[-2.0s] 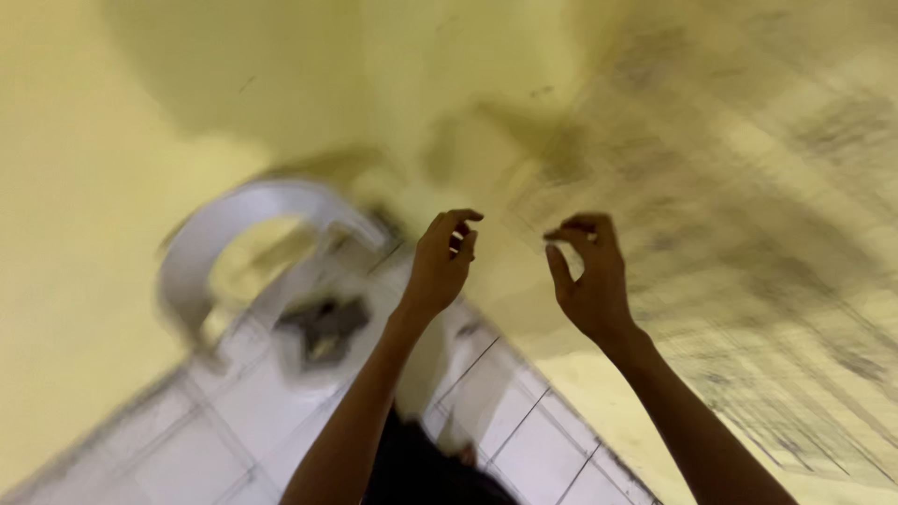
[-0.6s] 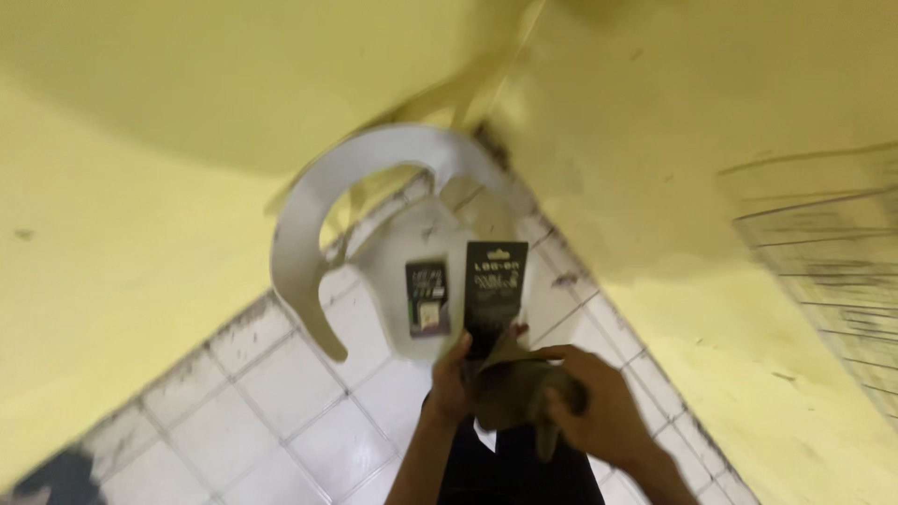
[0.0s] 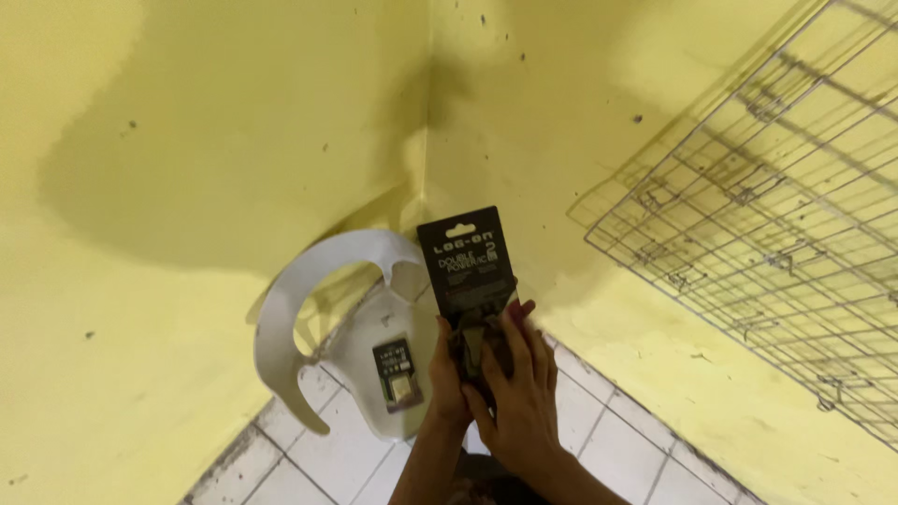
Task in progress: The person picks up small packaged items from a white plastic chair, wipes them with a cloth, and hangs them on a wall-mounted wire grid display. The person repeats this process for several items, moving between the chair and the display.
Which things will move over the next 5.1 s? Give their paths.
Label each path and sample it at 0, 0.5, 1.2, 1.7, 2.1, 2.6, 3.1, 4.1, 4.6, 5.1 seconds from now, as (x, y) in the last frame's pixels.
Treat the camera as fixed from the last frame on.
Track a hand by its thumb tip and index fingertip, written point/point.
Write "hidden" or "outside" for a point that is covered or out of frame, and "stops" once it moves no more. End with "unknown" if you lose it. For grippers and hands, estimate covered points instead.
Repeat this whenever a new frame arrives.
dark olive cloth: (484, 344) (527, 250) (501, 293) (600, 291) (463, 324) (484, 263) (461, 270) (418, 344) (404, 363) (404, 363)
black Log-On battery pack: (470, 281) (505, 310) (489, 308) (479, 312) (481, 294) (462, 344) (432, 351) (358, 410) (495, 354) outside
left hand: (444, 318)/(507, 299) (489, 349)/(525, 329) (457, 328)/(501, 320) (485, 337)/(467, 288) (498, 360)/(464, 295) (472, 379)/(440, 317) (443, 381)/(416, 330) (347, 427)/(350, 408) (470, 356)/(479, 342) outside
right hand: (472, 388)/(486, 347) (527, 282)/(534, 245) (509, 308)/(519, 267) (606, 310)/(634, 268) (464, 353)/(468, 304) (501, 269)/(499, 245) (476, 267)/(479, 248) (429, 351)/(434, 329) (521, 356)/(518, 338) outside

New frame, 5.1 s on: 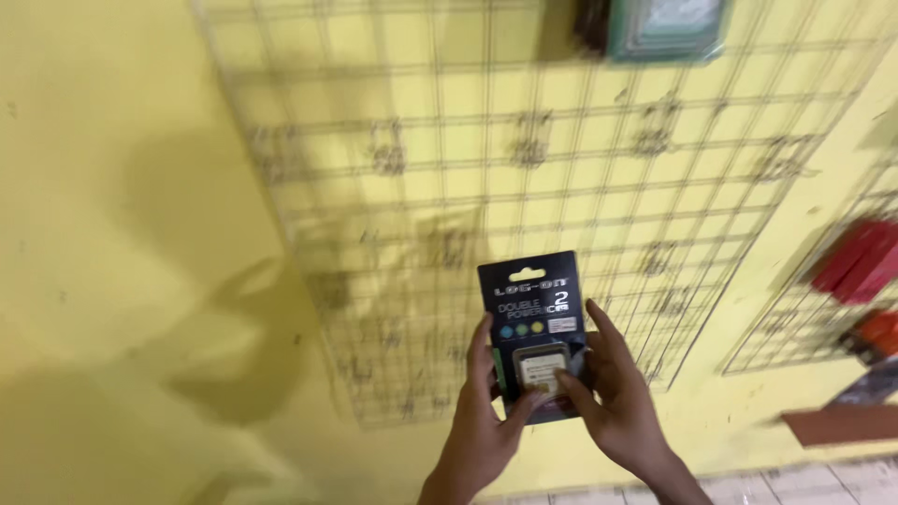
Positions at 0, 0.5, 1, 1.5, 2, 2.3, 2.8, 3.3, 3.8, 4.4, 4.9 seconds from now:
dark olive cloth: outside outside outside outside outside outside outside outside outside outside (475, 377)
black Log-On battery pack: (537, 338) outside outside outside outside outside hidden hidden hidden hidden hidden
black Log-On battery pack: outside outside outside outside outside outside outside outside outside outside (486, 467)
left hand: (538, 391)/(486, 315) (811, 63)/outside (741, 13)/outside (721, 28)/outside (677, 59)/outside (635, 154)/(643, 72) (357, 490)/(341, 476) outside outside outside outside/(480, 479)
right hand: (564, 379)/(593, 304) (882, 13)/outside outside outside outside (676, 98)/(738, 21) (412, 446)/(401, 433) outside outside outside (494, 390)/(481, 397)

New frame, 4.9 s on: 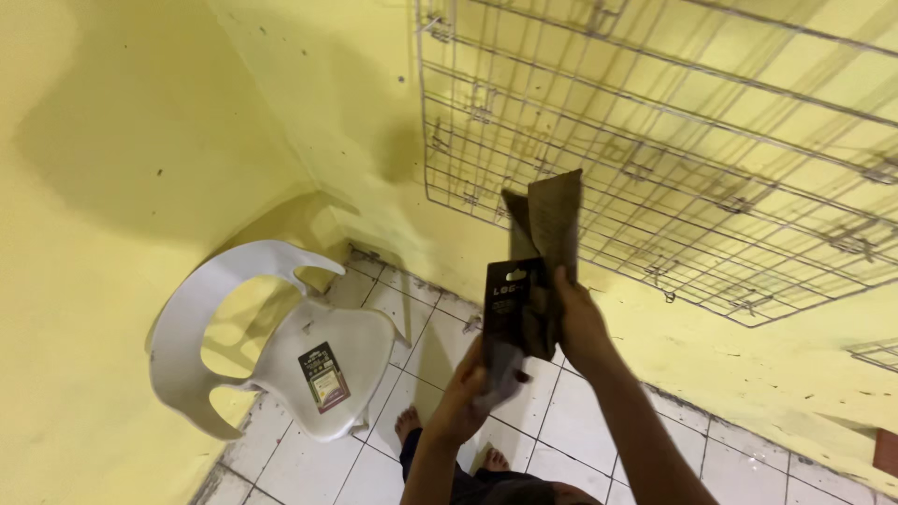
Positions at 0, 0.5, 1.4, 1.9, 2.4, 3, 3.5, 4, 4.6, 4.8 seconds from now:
dark olive cloth: (547, 245) (573, 294) (531, 287) (352, 345) (351, 345) (330, 344) stops
black Log-On battery pack: (509, 330) (495, 306) (463, 349) (331, 329) (284, 375) (313, 378) (529, 340) outside hidden hidden
left hand: (480, 374)/(501, 333) (497, 337)/(480, 298) (461, 395)/(450, 343) (321, 382)/(341, 347) (292, 393)/(279, 370) (312, 398)/(307, 381) (507, 354)/(514, 319) outside unknown
right hand: (560, 268)/(543, 267) (562, 346)/(552, 311) (555, 244)/(525, 251) (349, 403)/(331, 367) (380, 337)/(365, 321) (372, 349)/(379, 343) (539, 379)/(568, 340) outside unknown

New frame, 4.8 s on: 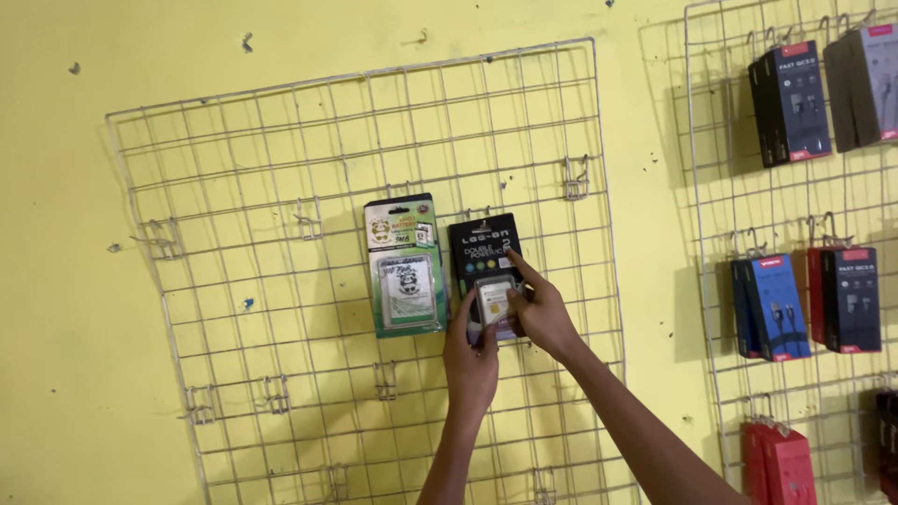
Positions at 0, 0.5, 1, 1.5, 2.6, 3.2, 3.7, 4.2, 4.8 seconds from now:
left hand: (492, 326)/(474, 292) (488, 334)/(473, 294) outside outside outside outside outside outside outside
right hand: (511, 293)/(510, 251) (499, 303)/(504, 260) outside outside outside outside outside outside outside

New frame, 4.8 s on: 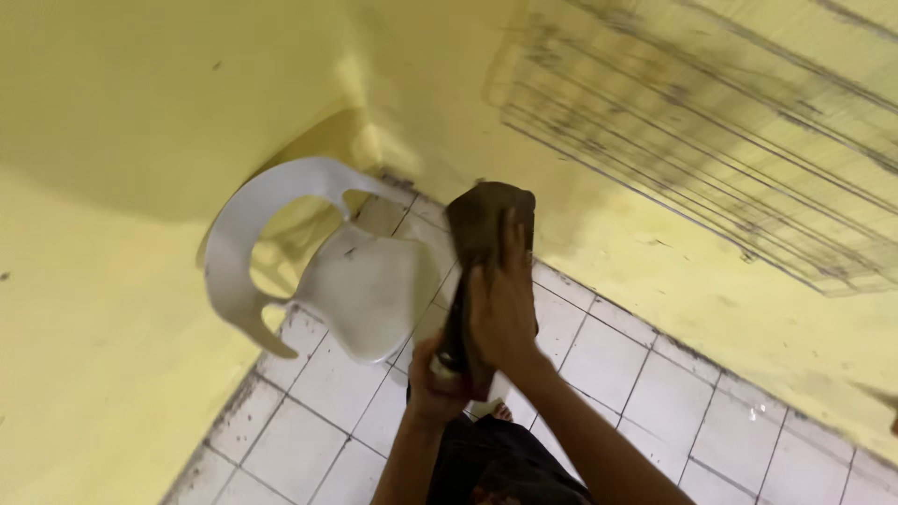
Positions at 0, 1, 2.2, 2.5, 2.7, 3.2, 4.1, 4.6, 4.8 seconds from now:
dark olive cloth: (490, 238) (381, 315) stops
black Log-On battery pack: (460, 344) (480, 286) hidden hidden hidden hidden hidden hidden hidden
left hand: (434, 335)/(472, 309) (511, 325)/(456, 271) unknown
right hand: (474, 273)/(487, 228) (512, 297)/(509, 285) unknown

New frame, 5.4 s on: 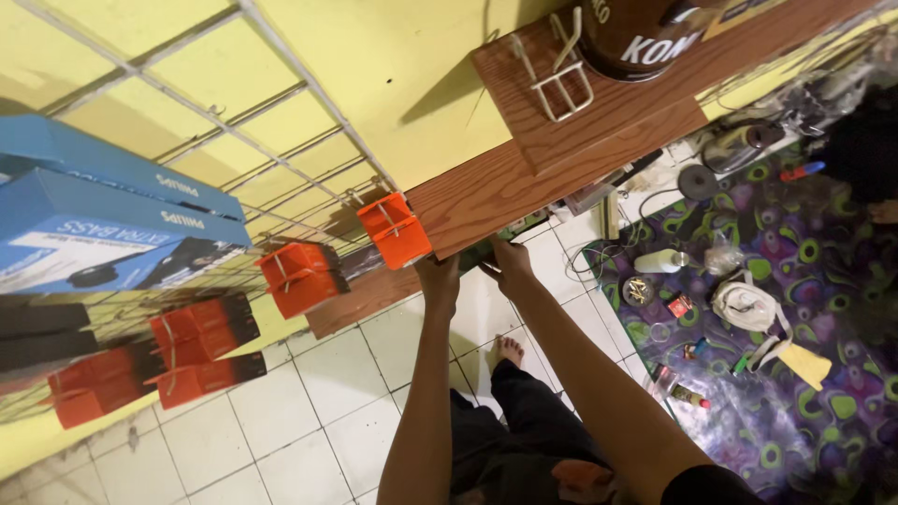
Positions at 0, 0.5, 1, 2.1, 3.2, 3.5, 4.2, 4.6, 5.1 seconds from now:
green panda battery pack: (477, 254) (481, 281) (282, 425) outside outside outside outside outside outside
stack of green battery packs: (477, 257) (478, 282) (280, 428) outside outside outside outside hidden hidden
left hand: (458, 246)/(443, 238) (408, 319)/(422, 313) (221, 490)/(238, 450) outside outside outside outside outside outside
right hand: (489, 231)/(487, 244) (488, 290)/(481, 287) (271, 438)/(273, 414) outside outside outside outside outside outside

